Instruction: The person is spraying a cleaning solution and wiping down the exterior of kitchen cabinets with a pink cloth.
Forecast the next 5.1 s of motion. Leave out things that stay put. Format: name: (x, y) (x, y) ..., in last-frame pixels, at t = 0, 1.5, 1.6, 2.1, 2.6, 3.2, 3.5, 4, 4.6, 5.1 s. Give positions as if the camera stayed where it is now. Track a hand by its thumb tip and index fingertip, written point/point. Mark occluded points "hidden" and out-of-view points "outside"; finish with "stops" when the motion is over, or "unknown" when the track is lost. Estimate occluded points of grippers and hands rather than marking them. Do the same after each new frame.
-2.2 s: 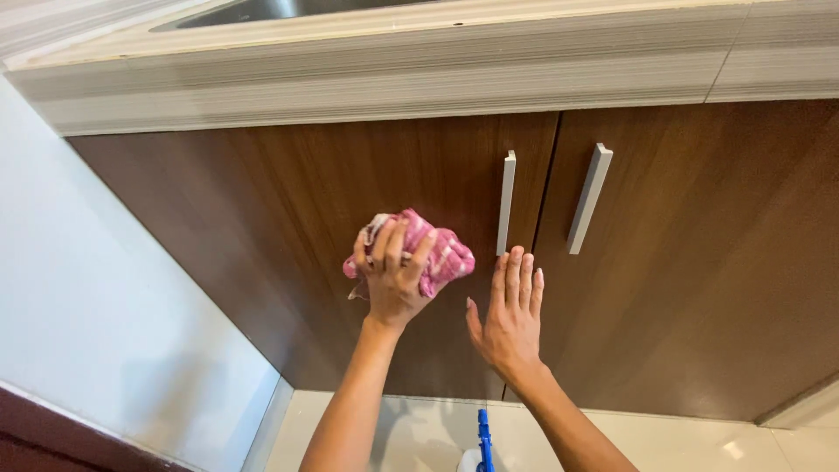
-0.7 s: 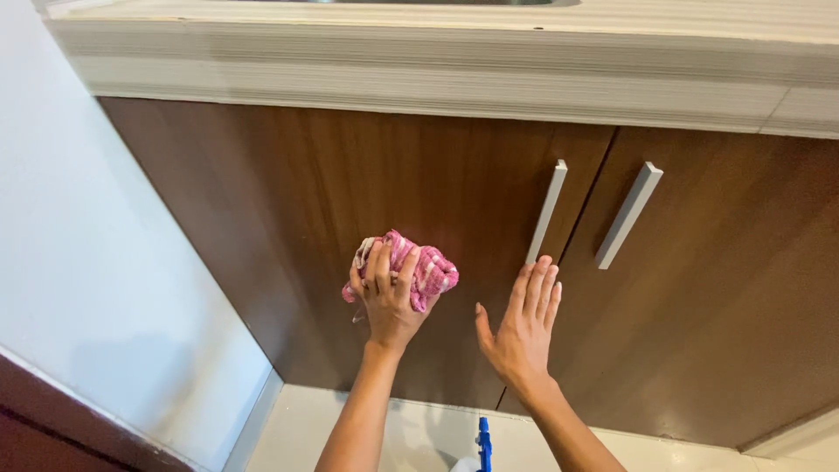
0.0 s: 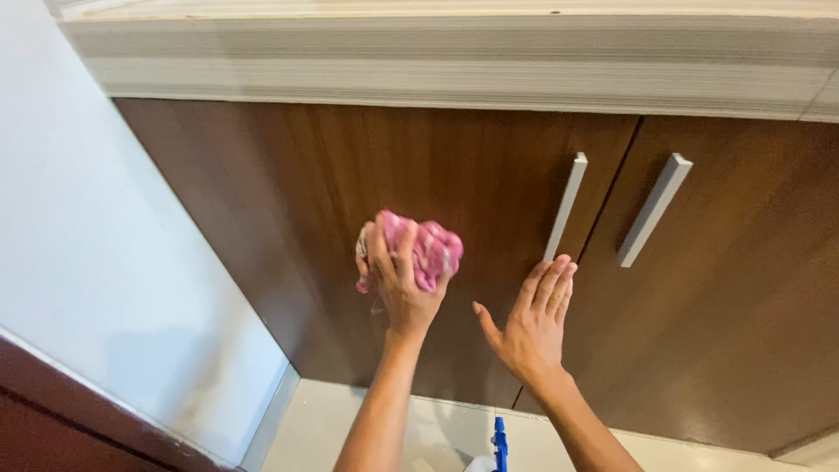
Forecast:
pink checked cloth: (412, 252) (379, 239) (393, 246) (355, 250) (343, 251) (300, 241) (346, 223) (307, 262) (325, 255) (230, 260)
left hand: (457, 256)/(414, 225) (421, 233)/(373, 211) (435, 238)/(383, 216) (400, 244)/(351, 223) (385, 243)/(327, 222) (334, 228)/(273, 214) (398, 223)/(337, 187) (342, 253)/(282, 237) (374, 254)/(307, 225) (271, 249)/(184, 244)
right hand: (477, 306)/(549, 261) (460, 300)/(535, 255) (459, 301)/(537, 255) (451, 297)/(541, 257) (447, 296)/(544, 266) (436, 301)/(551, 267) (438, 303)/(552, 270) (431, 302)/(544, 267) (404, 315)/(485, 271) (381, 312)/(461, 265)

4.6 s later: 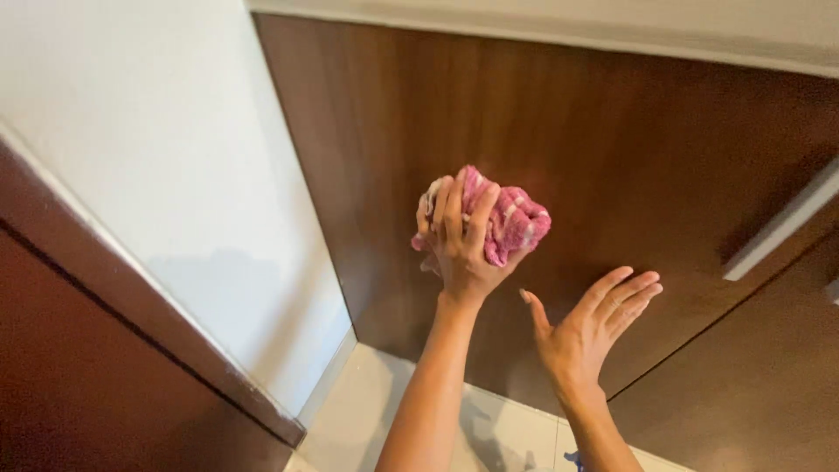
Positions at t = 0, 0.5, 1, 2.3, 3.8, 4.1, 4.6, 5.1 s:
pink checked cloth: (488, 219) (391, 206) (327, 199) (451, 225) (833, 310) outside (732, 298) (660, 305)
left hand: (531, 228)/(486, 186) (430, 203)/(357, 182) (335, 186)/(289, 186) (481, 216)/(426, 198) outside/(791, 268) outside (742, 307)/(758, 277) (672, 311)/(690, 291)
right hand: (524, 296)/(630, 268) (505, 288)/(612, 257) (474, 289)/(575, 246) (565, 306)/(625, 270) outside outside outside (778, 360)/(783, 325)

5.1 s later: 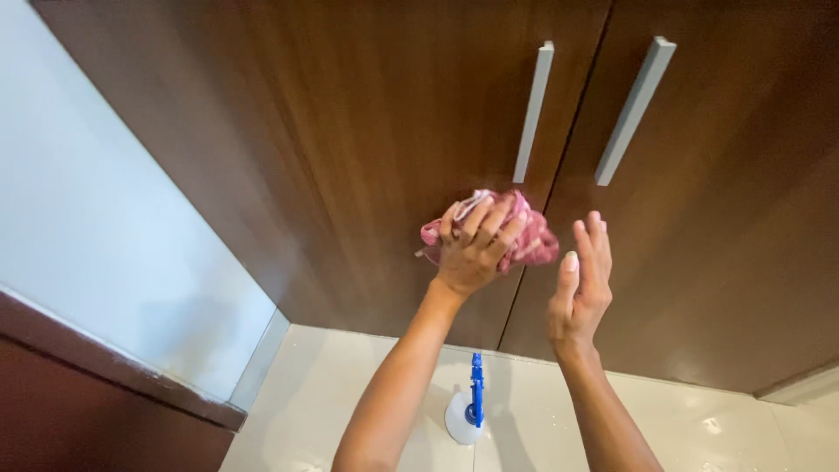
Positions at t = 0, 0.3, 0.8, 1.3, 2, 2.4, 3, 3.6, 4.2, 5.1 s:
pink checked cloth: (496, 229) (481, 228) (486, 229) (474, 226) (416, 232) (463, 259) (476, 240) (488, 220) (472, 236) (375, 235)
white spray bottle with blue trigger: (468, 406) (468, 406) (468, 406) (468, 406) (468, 406) (468, 406) (476, 403) (549, 398) (567, 406) (567, 406)
left hand: (510, 233)/(514, 210) (502, 235)/(494, 207) (502, 233)/(498, 204) (500, 235)/(476, 200) (462, 240)/(422, 213) (488, 267)/(486, 243) (513, 251)/(498, 223) (527, 230)/(499, 195) (520, 247)/(504, 219) (413, 241)/(365, 214)
right hand: (573, 256)/(579, 223) (551, 257)/(559, 218) (538, 267)/(550, 223) (526, 269)/(549, 224) (505, 276)/(532, 235) (523, 295)/(546, 254) (490, 385)/(495, 334) (565, 375)/(564, 330) (513, 297)/(559, 252) (423, 270)/(460, 215)

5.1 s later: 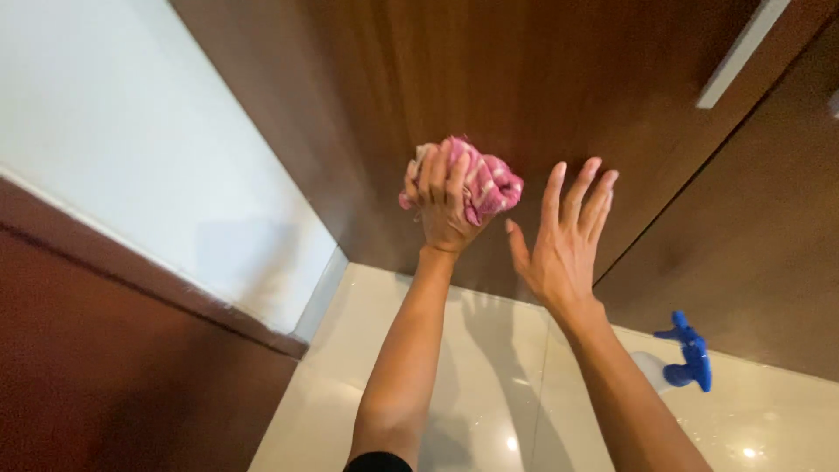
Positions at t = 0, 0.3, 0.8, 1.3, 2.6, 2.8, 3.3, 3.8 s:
pink checked cloth: (464, 181) (444, 162) (402, 187) (335, 174) (317, 165) (336, 198) (406, 192) (474, 179)
left hand: (502, 191)/(459, 157) (482, 172)/(441, 132) (441, 188)/(387, 163) (374, 181)/(307, 149) (353, 163)/(272, 143) (368, 189)/(301, 178) (425, 210)/(386, 172) (514, 188)/(449, 155)
right hand: (509, 223)/(564, 165) (507, 208)/(558, 148) (492, 204)/(575, 151) (494, 220)/(569, 173) (460, 216)/(530, 155) (467, 216)/(531, 154) (498, 228)/(563, 170) (544, 241)/(617, 196)

